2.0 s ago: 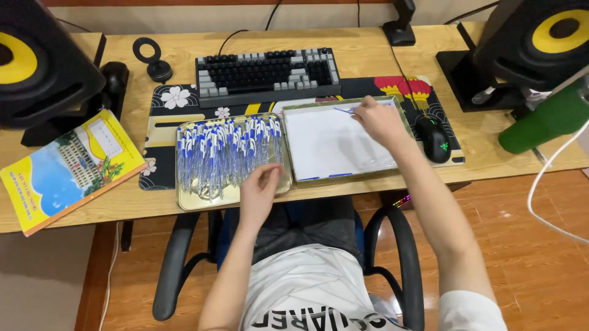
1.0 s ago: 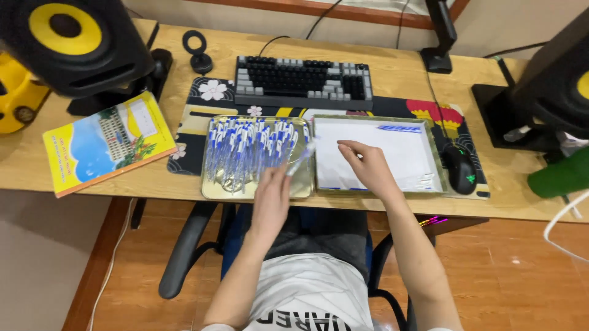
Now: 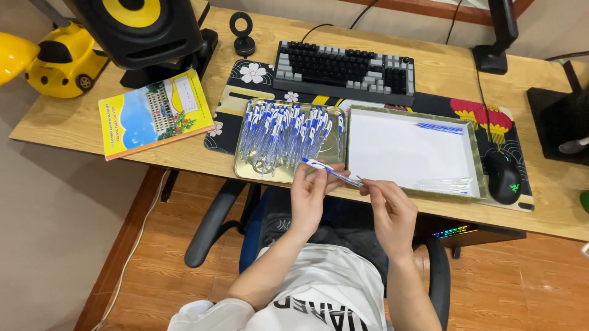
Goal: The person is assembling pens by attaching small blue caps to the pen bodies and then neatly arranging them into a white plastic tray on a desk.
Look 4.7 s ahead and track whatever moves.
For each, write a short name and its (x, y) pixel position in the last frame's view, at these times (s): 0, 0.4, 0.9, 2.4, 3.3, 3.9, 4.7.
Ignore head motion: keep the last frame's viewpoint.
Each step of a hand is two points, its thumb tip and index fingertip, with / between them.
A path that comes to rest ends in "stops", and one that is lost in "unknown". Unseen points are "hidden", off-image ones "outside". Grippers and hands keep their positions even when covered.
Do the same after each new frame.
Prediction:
clear pen with white clip: (333, 173) (335, 178) (332, 183) (320, 179) (370, 167) (461, 137) (441, 179)
thin metal pick: (361, 179) hidden hidden (362, 150) (382, 155) (413, 159) (442, 162)
left hand: (323, 171)/(323, 160) (333, 178)/(325, 162) (335, 186)/(331, 172) (316, 173)/(313, 155) (357, 197)/(361, 199) (356, 194)/(358, 192) (354, 191)/(356, 192)
right hand: (373, 187)/(363, 179) (351, 188)/(345, 178) (345, 192)/(339, 187) (360, 163)/(354, 161) (370, 167)/(369, 163) (439, 134)/(436, 132) (439, 172)/(439, 173)

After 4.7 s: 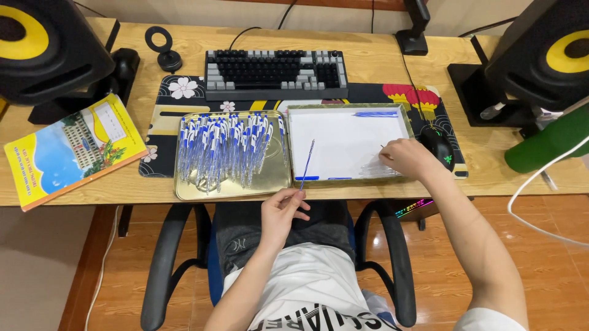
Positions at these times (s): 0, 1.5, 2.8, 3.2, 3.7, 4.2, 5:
blue ink refill: (307, 165) (281, 162) (370, 114) hidden hidden hidden hidden
clear pen with white clip: hidden hidden hidden (244, 147) (317, 198) (288, 189) (282, 201)
left hand: (301, 194)/(304, 193) (281, 186)/(285, 186) (267, 154)/(263, 149) (254, 150)/(251, 138) (307, 205)/(315, 188) (282, 192)/(296, 179) (285, 201)/(274, 190)
right hand: (381, 158)/(383, 159) (297, 126)/(289, 122) (377, 109)/(374, 105) (375, 113)/(373, 102) (327, 183)/(318, 178) (333, 193)/(323, 186) (296, 205)/(291, 201)

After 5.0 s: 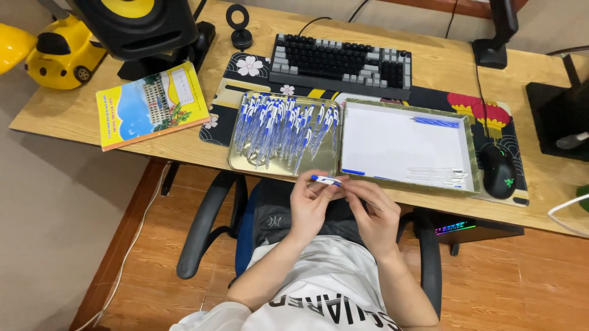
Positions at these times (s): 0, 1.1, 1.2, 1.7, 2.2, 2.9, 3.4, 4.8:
clear pen with white clip: (333, 183) (346, 193) (346, 193) (332, 175) (327, 183) (354, 173) (424, 119) (445, 161)
blue pen plunger: hidden (359, 188) (361, 189) (361, 166) (354, 167) stops
blue ink refill: hidden hidden hidden hidden hidden hidden (367, 168) (356, 157)
left hand: (334, 185)/(325, 173) (353, 194)/(353, 179) (353, 193)/(355, 181) (337, 178)/(337, 164) (326, 172)/(321, 156) (325, 173)/(332, 173) (350, 191)/(355, 190) (341, 180)/(346, 180)
right hand: (348, 188)/(345, 183) (357, 189)/(354, 179) (357, 187)/(355, 183) (357, 156)/(354, 155) (354, 147)/(348, 152) (342, 177)/(342, 169) (415, 126)/(408, 119) (366, 118)/(367, 120)

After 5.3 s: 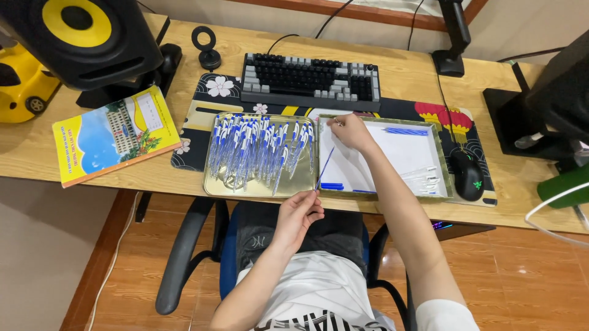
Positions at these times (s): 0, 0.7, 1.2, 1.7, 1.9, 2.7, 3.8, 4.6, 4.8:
blue ink refill: (326, 167) (388, 133) (403, 133) hidden hidden hidden hidden hidden hidden
clear pen with white clip: hidden hidden hidden (284, 152) (280, 150) (328, 210) (312, 195) (331, 199) (317, 198)
blue pen plunger: hidden hidden hidden hidden hidden hidden (334, 191) (350, 184) (355, 167)
thin metal pick: hidden hidden hidden (385, 150) (375, 164) (344, 195) hidden hidden hidden
left hand: (314, 193)/(318, 192) (298, 174)/(300, 170) (297, 163)/(292, 155) (296, 163)/(291, 159) (283, 166)/(285, 153) (332, 209)/(340, 196) (312, 194)/(307, 183) (341, 200)/(342, 186) (325, 201)/(325, 187)
right hand: (332, 128)/(327, 127) (392, 137)/(393, 133) (416, 138)/(415, 138) (382, 137)/(391, 156) (381, 158)/(368, 156) (341, 205)/(335, 199) (325, 206)/(318, 202) (358, 177)/(355, 176) (357, 163)/(357, 159)

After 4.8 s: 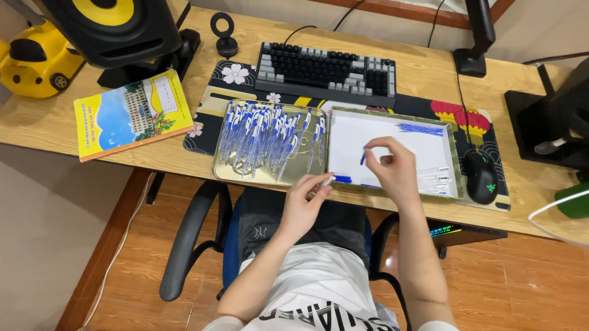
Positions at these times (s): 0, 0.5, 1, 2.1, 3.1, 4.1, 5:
clear pen with white clip: (323, 185) (312, 187) (322, 161) (425, 157) (421, 168) (418, 155) (418, 155)
blue pen plunger: (364, 156) (341, 174) stops
blue ink refill: hidden hidden hidden (353, 165) (345, 163) (333, 157) (331, 157)
left hand: (330, 188)/(332, 174) (308, 175)/(307, 161) (293, 163)/(290, 162) (329, 183)/(333, 184) (323, 184)/(326, 183) (314, 179)/(317, 180) (312, 179)/(316, 179)
right hand: (366, 152)/(366, 148) (341, 171)/(338, 168) (336, 166)/(332, 163) (431, 156)/(431, 155) (430, 172)/(422, 166) (344, 119)/(345, 125) (338, 131)/(340, 125)

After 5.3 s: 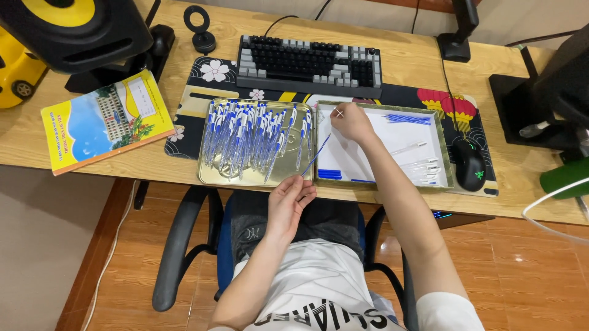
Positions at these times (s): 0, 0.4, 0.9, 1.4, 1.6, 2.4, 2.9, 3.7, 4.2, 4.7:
clear pen with white clip: (407, 148) (407, 148) (407, 148) (413, 155) (411, 155) stops
blue ink refill: (317, 154) (320, 153) (402, 117) (408, 127) stops
clear pen with white clip: hidden hidden hidden hidden hidden (276, 138) (331, 191) (321, 194) stops
thin metal pick: (340, 113) (360, 121) (386, 131) (413, 142) (416, 142) (369, 168) (365, 172) (357, 181) hidden hidden
left hand: (299, 178)/(303, 178) (308, 177)/(315, 172) (306, 179)/(319, 176) (296, 174)/(309, 173) (295, 167)/(305, 165) (282, 141)/(283, 141) (316, 208)/(316, 200) (317, 181)/(329, 170) (310, 186)/(307, 174) (310, 190)/(307, 178)
right hand: (332, 121)/(332, 118) (320, 151)/(319, 151) (416, 118)/(413, 117) (409, 151)/(410, 148) (408, 153)/(411, 148) (386, 157)/(370, 167) (370, 176)/(358, 171) (371, 192)/(361, 184) (336, 200)/(329, 190) (338, 193)/(333, 187)

